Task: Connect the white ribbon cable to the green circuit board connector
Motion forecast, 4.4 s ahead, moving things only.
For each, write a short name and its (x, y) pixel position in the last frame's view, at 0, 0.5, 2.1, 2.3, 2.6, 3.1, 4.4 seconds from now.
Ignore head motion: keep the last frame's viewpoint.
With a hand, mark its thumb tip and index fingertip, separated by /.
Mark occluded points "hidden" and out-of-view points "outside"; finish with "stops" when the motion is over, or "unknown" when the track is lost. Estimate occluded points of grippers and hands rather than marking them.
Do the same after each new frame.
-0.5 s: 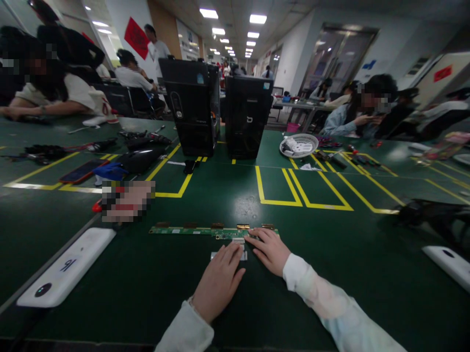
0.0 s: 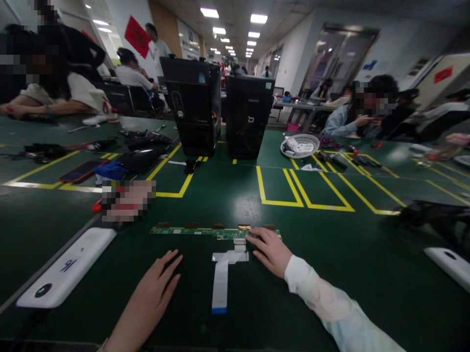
white ribbon cable: (222, 268) (222, 268) hidden (354, 238) (352, 227) (352, 227) (253, 245)
long green circuit board: (216, 232) (214, 232) hidden (376, 238) (374, 229) stops
left hand: (179, 277)/(185, 256) (183, 265)/(188, 249) stops
right hand: (254, 252)/(245, 239) (245, 269)/(235, 250) unknown

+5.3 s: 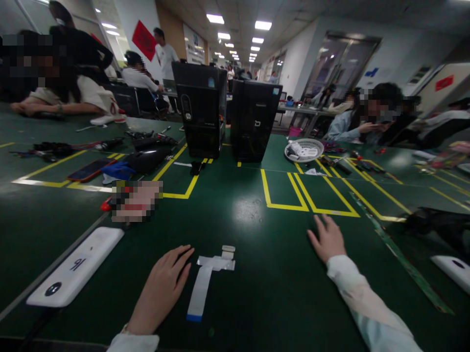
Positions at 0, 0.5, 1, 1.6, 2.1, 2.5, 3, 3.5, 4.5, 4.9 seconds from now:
long green circuit board: (386, 238) (389, 243) (383, 253) (377, 251) (365, 249) (340, 241) (309, 231) (246, 222) (224, 224) (225, 224)
right hand: (311, 232)/(316, 220) (386, 257)/(396, 256) (380, 282)/(396, 276) (397, 299)/(416, 296) (418, 290)/(419, 281) unknown

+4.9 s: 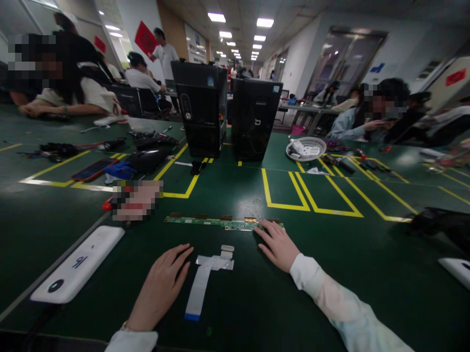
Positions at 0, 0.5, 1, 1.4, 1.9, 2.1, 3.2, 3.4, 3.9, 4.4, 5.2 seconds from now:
white ribbon cable: (205, 272) (217, 263) (225, 257) (230, 251) (231, 252) (230, 251) (231, 251) (230, 251) (230, 250) (239, 250) (227, 258)
left hand: (189, 265)/(193, 247) (208, 274)/(217, 256) (237, 274)/(246, 256) (249, 264)/(248, 245) (250, 263)/(249, 244) (249, 264)/(249, 245) (249, 260)/(251, 244) (249, 259)/(251, 243) (250, 259)/(250, 242) (237, 255)/(239, 236) (189, 262)/(188, 242)
right hand: (260, 243)/(254, 229) (258, 248)/(254, 229) (257, 250)/(252, 232) (257, 249)/(251, 232) (257, 249)/(250, 232) (257, 249)/(251, 232) (257, 249)/(251, 232) (257, 249)/(251, 233) (257, 250)/(251, 232) (257, 250)/(251, 232) (250, 253)/(241, 240)

